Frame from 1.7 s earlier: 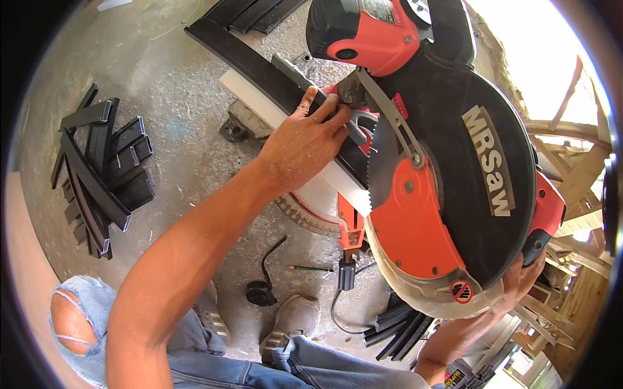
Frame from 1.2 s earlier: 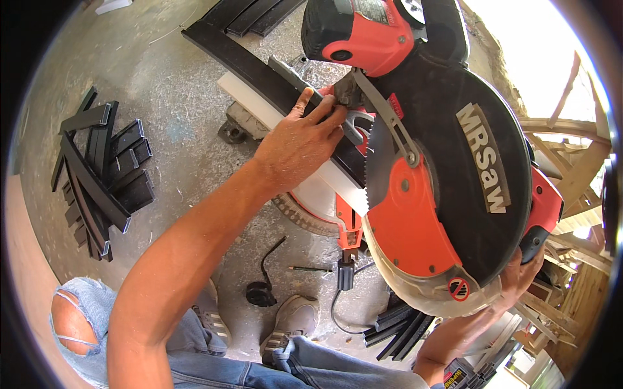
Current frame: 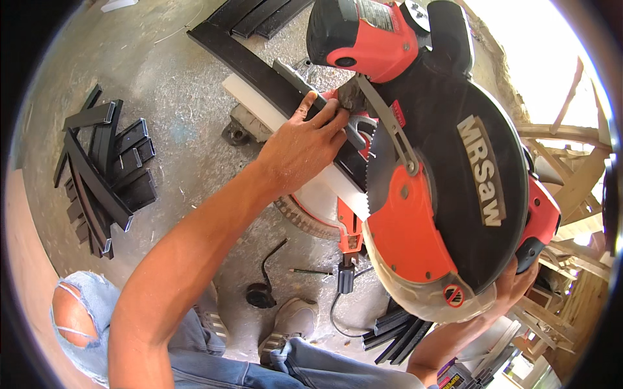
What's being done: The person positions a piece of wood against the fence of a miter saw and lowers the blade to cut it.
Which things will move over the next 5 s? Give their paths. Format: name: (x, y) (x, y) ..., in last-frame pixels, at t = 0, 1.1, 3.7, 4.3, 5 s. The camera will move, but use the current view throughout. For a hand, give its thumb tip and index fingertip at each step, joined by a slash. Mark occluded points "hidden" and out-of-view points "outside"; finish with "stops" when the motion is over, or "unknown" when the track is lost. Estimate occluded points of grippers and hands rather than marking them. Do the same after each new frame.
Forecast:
red and black miter saw head: (451, 187) (437, 152) (445, 184) stops
dark pencil: (311, 271) (311, 271) (311, 271) (307, 265) (373, 230)
long black profile strip: (273, 88) (273, 96) (293, 103) stops
left hand: (322, 158)/(335, 129) (323, 161)/(327, 147) (318, 139)/(331, 120) (318, 141)/(330, 121) (317, 144)/(330, 125)
right hand: (508, 243)/(521, 216) (385, 89)/(391, 88) (573, 250)/(573, 216) (306, 277)/(307, 266) (363, 225)/(376, 212)

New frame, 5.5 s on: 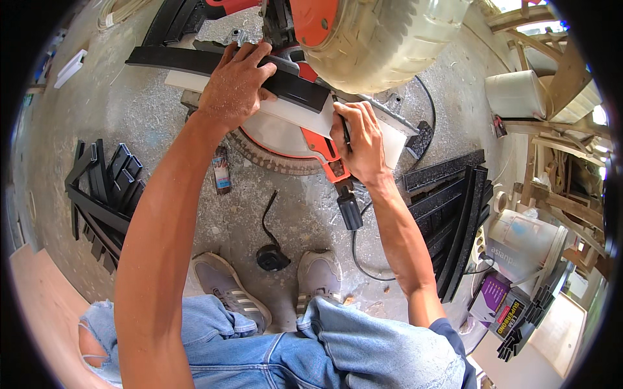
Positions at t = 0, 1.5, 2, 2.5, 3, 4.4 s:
dark pencil: (344, 124) (344, 125) (344, 125) (357, 175) (308, 224) (307, 223)
left hand: (265, 92)/(268, 70) (264, 92)/(266, 69) (264, 92)/(267, 70) (265, 96)/(265, 76) (264, 98)/(265, 78) (280, 100)/(283, 81)
right hand: (337, 125)/(338, 107) (336, 129)/(338, 105) (337, 128)/(338, 104) (354, 181)/(358, 167) (309, 242)/(312, 226) outside/(475, 34)

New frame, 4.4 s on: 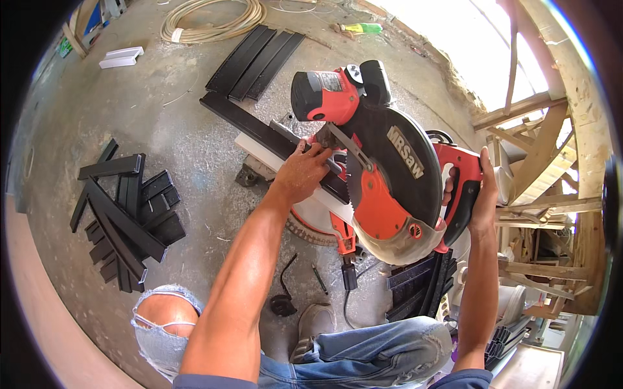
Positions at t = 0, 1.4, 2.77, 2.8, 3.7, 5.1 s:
red and black miter saw head: (391, 170) (393, 169) (393, 160) (394, 160) (394, 156) (393, 152)
right hand: (486, 148)/(454, 170) (490, 154)/(458, 171) (491, 142)/(462, 162) (491, 142)/(462, 162) (491, 133)/(463, 154) (489, 129)/(461, 152)

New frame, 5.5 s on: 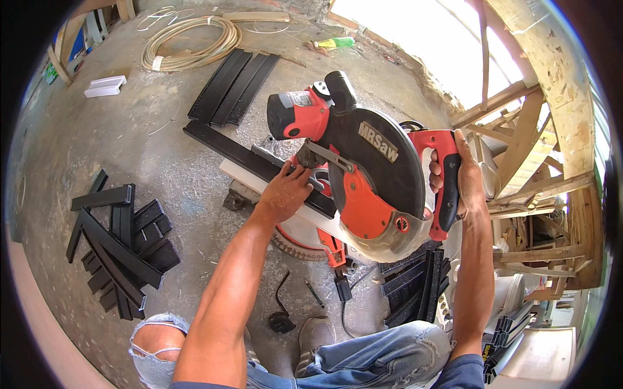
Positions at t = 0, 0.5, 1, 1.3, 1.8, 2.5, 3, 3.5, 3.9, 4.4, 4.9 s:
red and black miter saw head: (372, 164) (371, 167) (371, 168) (370, 169) (371, 169) (371, 173) (370, 175) (369, 178) (368, 180) stops

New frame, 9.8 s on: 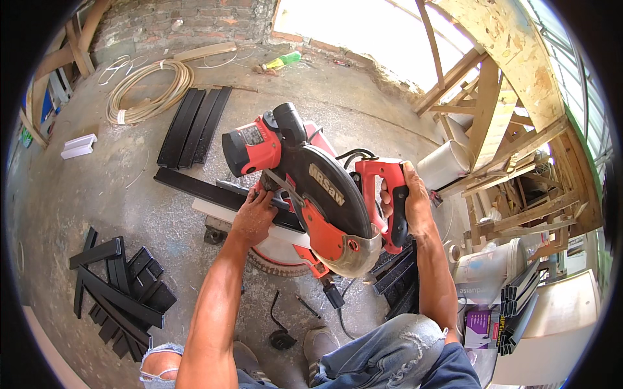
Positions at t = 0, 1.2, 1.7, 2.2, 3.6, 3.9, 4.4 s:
right hand: (411, 161)/(386, 186) (411, 165)/(385, 189) (411, 166)/(385, 189) (411, 165)/(386, 189) (411, 170)/(384, 191) (410, 172)/(385, 193) (409, 178)/(383, 199)

